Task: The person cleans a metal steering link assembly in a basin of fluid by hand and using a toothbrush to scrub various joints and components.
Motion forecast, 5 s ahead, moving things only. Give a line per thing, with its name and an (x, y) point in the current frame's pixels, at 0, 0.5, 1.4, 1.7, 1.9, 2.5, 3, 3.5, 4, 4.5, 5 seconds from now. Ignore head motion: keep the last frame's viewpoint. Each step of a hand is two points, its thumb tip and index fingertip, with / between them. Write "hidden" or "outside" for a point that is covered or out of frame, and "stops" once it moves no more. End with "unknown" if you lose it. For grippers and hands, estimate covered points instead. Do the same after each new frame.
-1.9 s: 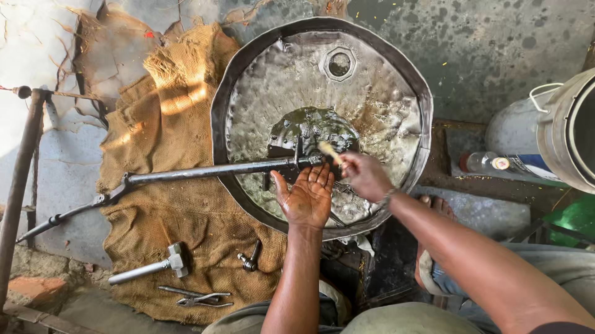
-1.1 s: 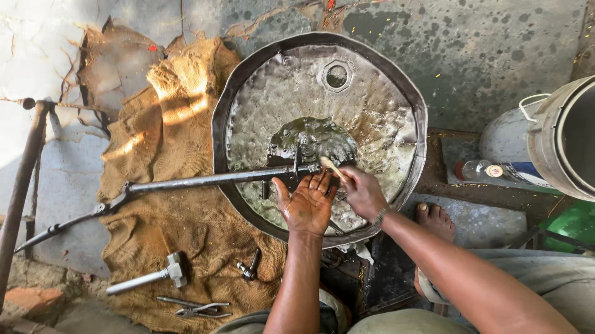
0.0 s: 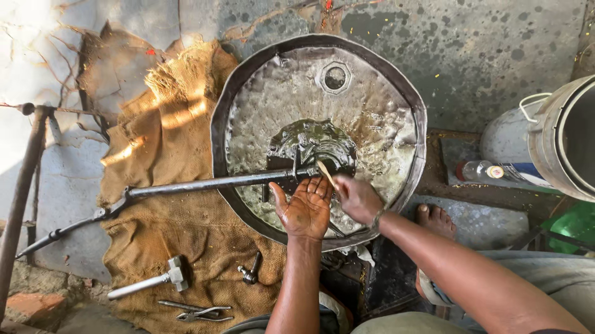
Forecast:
long metal steering link: (181, 186) (181, 186) (181, 187) (179, 189) (180, 188) (178, 188) (176, 192) stops
cream toothbrush: (330, 178) (343, 177) (329, 164) (326, 173) (327, 163) (318, 170) (318, 180) (318, 184) (320, 186) (314, 191) (317, 193)
right hand: (345, 193)/(337, 185) (362, 189)/(354, 183) (348, 169)/(338, 163) (345, 177)/(337, 178) (346, 158)/(332, 161) (342, 163)/(331, 166) (337, 176)/(334, 182) (336, 182)/(335, 186) (345, 189)/(345, 192) (331, 193)/(335, 201) (340, 195)/(346, 204)

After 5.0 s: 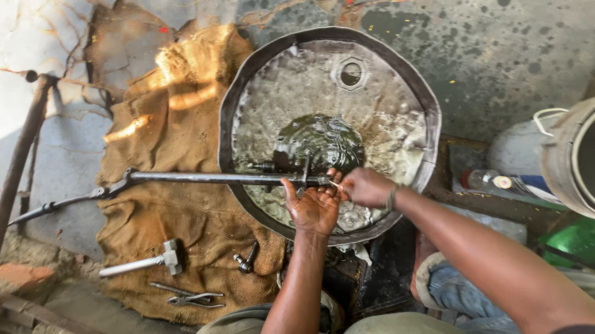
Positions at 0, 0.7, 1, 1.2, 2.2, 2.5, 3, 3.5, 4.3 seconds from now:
cream toothbrush: (337, 186) (352, 170) (337, 175) (335, 182) (354, 175) (373, 149) (367, 146) stops
small dark oily rag: (365, 196) (365, 196) (365, 196) (365, 196) (365, 196) (365, 196) (365, 196) (351, 157) (343, 173)
left hand: (279, 181)/(326, 172) (286, 180)/(326, 173) (287, 181)/(325, 173) (287, 185)/(325, 184) (289, 186)/(321, 182) (304, 181)/(322, 179) (312, 185)/(320, 187) (310, 185)/(321, 181) (321, 180)/(331, 177)
right hand: (347, 191)/(351, 200) (362, 171)/(361, 174) (359, 180)/(340, 173) (365, 187)/(348, 181) (380, 185)/(370, 169) (388, 163)/(387, 150) (342, 162)/(340, 151) (341, 161)/(336, 155) (341, 168)/(338, 156)

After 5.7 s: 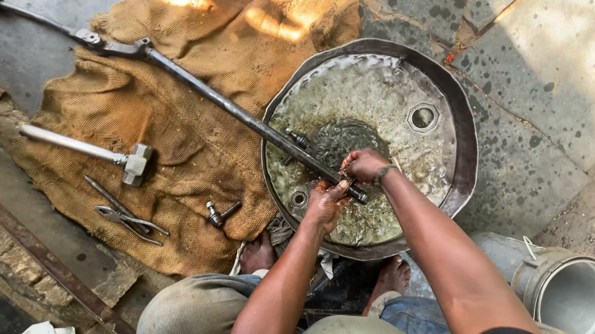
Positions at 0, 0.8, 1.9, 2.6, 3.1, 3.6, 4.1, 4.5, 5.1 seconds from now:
small dark oily rag: (350, 171) (357, 181) (350, 162) (350, 190) (365, 196) (362, 195) (375, 194) (398, 190) (387, 191)
left hand: (344, 186)/(340, 178) (342, 185)/(336, 177) (346, 184)/(338, 175) (339, 190)/(335, 177) (341, 188)/(336, 177) (344, 186)/(337, 178) (343, 185)/(336, 176) (341, 185)/(335, 175) (341, 173)/(352, 178)
right hand: (351, 173)/(347, 169) (351, 189)/(351, 177) (350, 162)/(349, 158) (352, 201)/(353, 192) (367, 189)/(357, 197) (359, 202)/(356, 190) (374, 188)/(370, 181) (395, 193)/(394, 170) (381, 200)/(373, 195)

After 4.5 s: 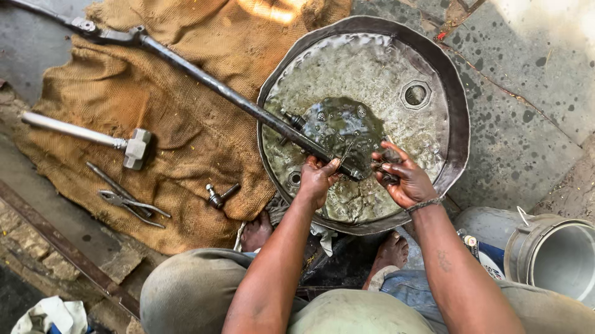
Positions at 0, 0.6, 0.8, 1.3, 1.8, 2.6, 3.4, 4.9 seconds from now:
long metal steering link: (202, 76) (187, 74) (193, 81) (198, 93) (212, 99) (226, 124) (212, 110) (219, 108)
small dark oily rag: (390, 165) (375, 169) (378, 172) (377, 173) (376, 173) (394, 186) (368, 179) (374, 182)
left hand: (334, 164)/(328, 155) (333, 152)/(345, 157) (334, 153)/(346, 157) (319, 160)/(328, 163) (319, 164)/(324, 166) (322, 184)/(329, 177) (310, 171)/(332, 170) (311, 169)/(334, 168)
right hand: (385, 166)/(384, 144) (371, 172)/(364, 168) (370, 174)/(362, 169) (374, 177)/(362, 174) (371, 173)/(363, 174) (383, 197)/(381, 178) (362, 187)/(355, 176) (368, 186)/(358, 181)

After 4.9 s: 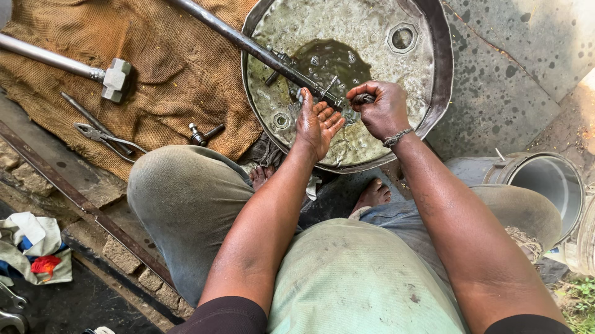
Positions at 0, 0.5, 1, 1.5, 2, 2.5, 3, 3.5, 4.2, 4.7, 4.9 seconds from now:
long metal steering link: (209, 19) (209, 18) (210, 17) (211, 16) (210, 18) (210, 19) (208, 19) (209, 19) (213, 25) (217, 29) (217, 28)
small dark oily rag: (363, 98) (366, 97) (368, 96) (368, 97) (368, 95) (368, 94) (368, 92) (367, 90) (358, 79) (352, 78) (352, 78)
right hand: (358, 104)/(348, 96) (358, 101)/(350, 94) (360, 100)/(353, 93) (359, 102)/(353, 95) (359, 100)/(352, 94) (358, 100)/(353, 94) (355, 96)/(353, 89) (355, 95)/(350, 85) (348, 54)/(350, 85) (343, 54)/(346, 84) (342, 53)/(347, 84)

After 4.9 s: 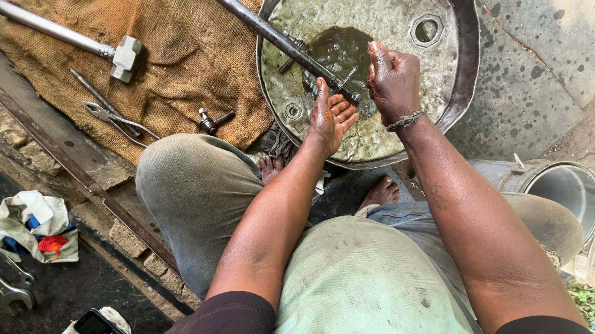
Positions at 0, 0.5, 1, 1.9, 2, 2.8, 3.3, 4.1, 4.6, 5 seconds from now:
long metal steering link: (237, 7) outside outside outside outside outside outside outside outside outside
small dark oily rag: (380, 71) (407, 106) (368, 92) (403, 95) (395, 92) (391, 85) (377, 71) (357, 86) (354, 93) (359, 99)
left hand: (317, 82)/(339, 97) (317, 87)/(332, 104) (343, 92)/(357, 101) (346, 94)/(354, 99) (346, 95)/(352, 100) (353, 98)/(353, 101) (332, 86)/(339, 90) (333, 90)/(339, 92) (332, 91)/(336, 94) (333, 92)/(336, 97)
right hand: (372, 43)/(375, 78) (403, 93)/(403, 92) (362, 93)/(375, 69) (389, 103)/(390, 92) (383, 103)/(379, 93) (378, 93)/(379, 83) (371, 51)/(368, 62) (351, 84)/(351, 79) (347, 87)/(353, 83) (351, 95)/(354, 96)

